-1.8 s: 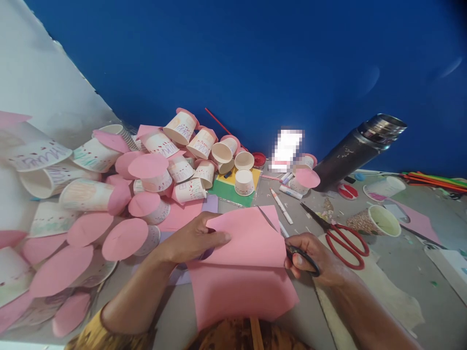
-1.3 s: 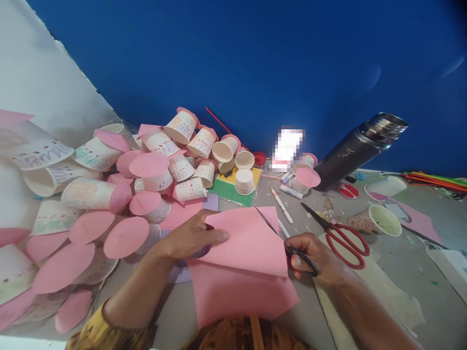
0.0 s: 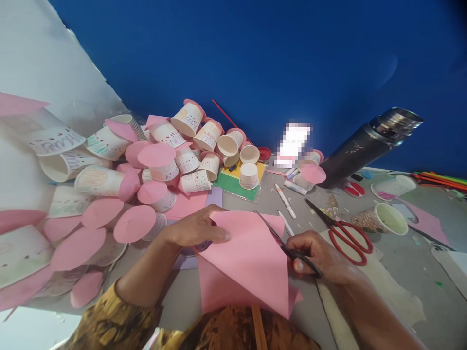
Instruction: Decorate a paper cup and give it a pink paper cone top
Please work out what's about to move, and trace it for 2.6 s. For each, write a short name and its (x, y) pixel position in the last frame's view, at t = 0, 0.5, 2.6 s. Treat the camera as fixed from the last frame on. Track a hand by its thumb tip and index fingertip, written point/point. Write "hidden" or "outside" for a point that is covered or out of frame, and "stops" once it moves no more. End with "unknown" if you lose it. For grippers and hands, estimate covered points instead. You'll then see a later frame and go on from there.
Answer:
pink paper sheet with rounded edge: (248, 253) (248, 260) (248, 211)
black-handled scissors: (286, 250) (285, 252) (309, 233)
left hand: (235, 239)/(230, 228) (233, 241)/(230, 228) (253, 225)/(265, 226)
right hand: (293, 269)/(296, 271) (291, 270)/(297, 273) (288, 244)/(287, 246)

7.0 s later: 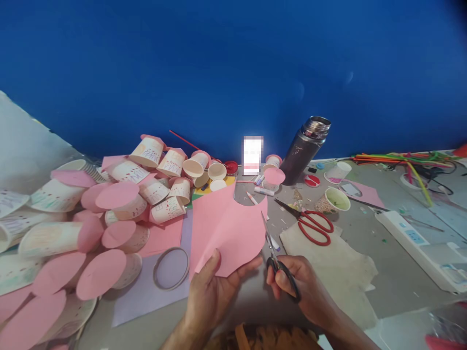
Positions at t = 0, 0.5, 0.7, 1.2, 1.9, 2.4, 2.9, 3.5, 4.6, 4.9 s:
pink paper sheet with rounded edge: (227, 231) (226, 232) (225, 233) (226, 237) (230, 247) (235, 252) stops
black-handled scissors: (274, 259) (273, 262) (272, 263) (273, 270) (278, 278) (282, 279) (284, 282) stops
left hand: (221, 246)/(224, 226) (217, 247)/(220, 225) (217, 248)/(219, 225) (213, 250)/(224, 238) (221, 263)/(236, 259) (225, 273)/(239, 261) (225, 274)/(239, 271) (227, 276)/(242, 280) (228, 277)/(243, 283) (224, 278)/(239, 274)
right hand: (270, 271)/(271, 288) (272, 276)/(274, 297) (271, 279)/(275, 299) (273, 288)/(278, 306) (276, 298)/(285, 316) (288, 298)/(285, 316) (290, 300)/(288, 318) (290, 303)/(287, 318) (288, 301)/(287, 318) (291, 303)/(291, 320)

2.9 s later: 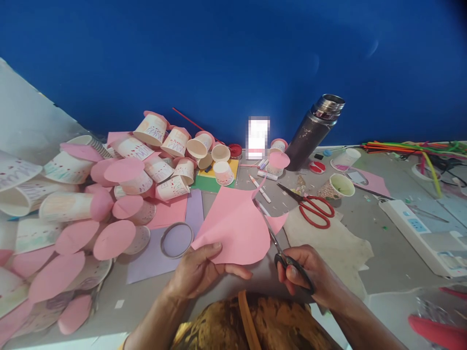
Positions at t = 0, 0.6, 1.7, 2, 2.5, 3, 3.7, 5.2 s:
pink paper sheet with rounded edge: (236, 227) (236, 227) (236, 227) (235, 228) (237, 231) (236, 235) (236, 242) (242, 253)
black-handled scissors: (281, 255) (281, 254) (281, 254) (281, 256) (286, 262) (287, 267) (293, 277) (297, 287)
left hand: (226, 245)/(239, 243) (227, 246)/(241, 251) (228, 247)/(242, 253) (225, 248)/(238, 246) (227, 254)/(241, 253) (225, 260)/(237, 272) (224, 266)/(234, 286) (223, 269)/(232, 256)
right hand: (285, 269)/(283, 285) (285, 271)/(281, 285) (284, 270)/(281, 286) (286, 271)/(285, 287) (293, 279)/(297, 295) (295, 287)/(297, 302) (298, 301)/(307, 312) (303, 316)/(314, 324)

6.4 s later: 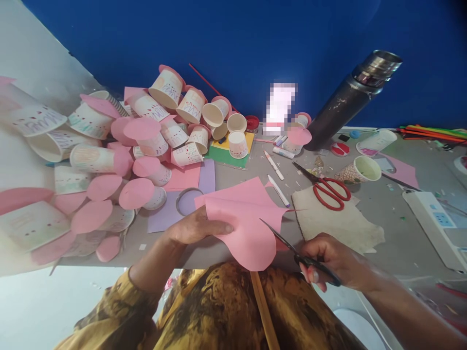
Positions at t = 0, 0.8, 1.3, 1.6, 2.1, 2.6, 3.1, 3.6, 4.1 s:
pink paper sheet with rounded edge: (247, 222) (244, 222) (245, 223) (244, 223) (243, 223) (243, 224) (240, 225) (238, 207) (230, 210)
black-handled scissors: (296, 254) (294, 253) (291, 253) (291, 253) (292, 253) (290, 250) (290, 250) (282, 233) (269, 237)
left hand: (232, 231)/(239, 223) (232, 221)/(236, 219) (232, 223)/(235, 219) (234, 223)/(237, 217) (233, 221)/(235, 219) (235, 222)/(236, 218) (233, 221)/(238, 215) (229, 211)/(233, 199) (231, 214)/(228, 204)
right hand: (301, 278)/(310, 283) (297, 278)/(306, 285) (293, 275)/(307, 284) (293, 275)/(307, 284) (293, 276)/(306, 283) (291, 273)/(301, 281) (289, 271)/(306, 279) (281, 249)/(291, 262) (267, 256)/(278, 266)

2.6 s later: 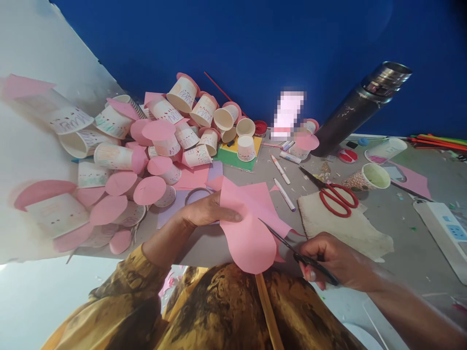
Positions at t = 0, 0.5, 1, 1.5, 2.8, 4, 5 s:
pink paper sheet with rounded edge: (250, 224) (248, 224) (247, 207) (238, 210) (227, 220) (228, 219) (244, 191)
black-handled scissors: (296, 253) (296, 252) (288, 235) (275, 238) (270, 245) (273, 248) (279, 226)
left hand: (244, 221)/(244, 217) (242, 220)/(246, 215) (238, 210)/(242, 199) (239, 213)/(236, 204) (223, 203)/(228, 214) (229, 203)/(230, 217) (238, 184)/(243, 189)
right hand: (296, 275)/(306, 284) (294, 272)/(312, 283) (286, 251)/(297, 265) (274, 256)/(283, 268) (270, 268)/(281, 277) (273, 266)/(287, 277) (274, 240)/(275, 255)

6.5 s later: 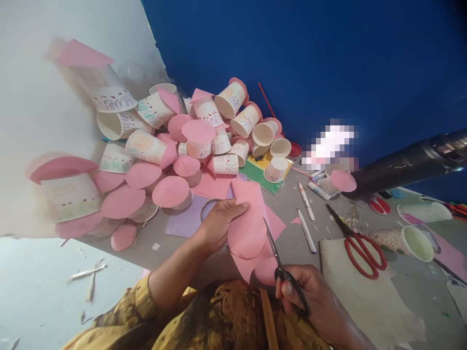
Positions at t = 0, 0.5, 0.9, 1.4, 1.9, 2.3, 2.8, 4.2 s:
pink paper sheet with rounded edge: (248, 230) (247, 233) (248, 234) (251, 237) (252, 240) (252, 242) (254, 244) (254, 248)
black-handled scissors: (279, 267) (282, 269) (285, 272) stops
left hand: (254, 206)/(254, 212) (254, 207)/(254, 214) (257, 208)/(253, 216) (261, 223)/(257, 217) (260, 234)/(257, 215) (263, 236)/(257, 218) (264, 241)/(258, 219) (264, 237)/(260, 220)
right hand: (278, 282)/(283, 307) (281, 287)/(285, 308) (284, 287)/(298, 316) (285, 284)/(298, 312) (285, 287)/(295, 313) (284, 285)/(295, 312) (283, 283)/(297, 309) (281, 290)/(299, 310)

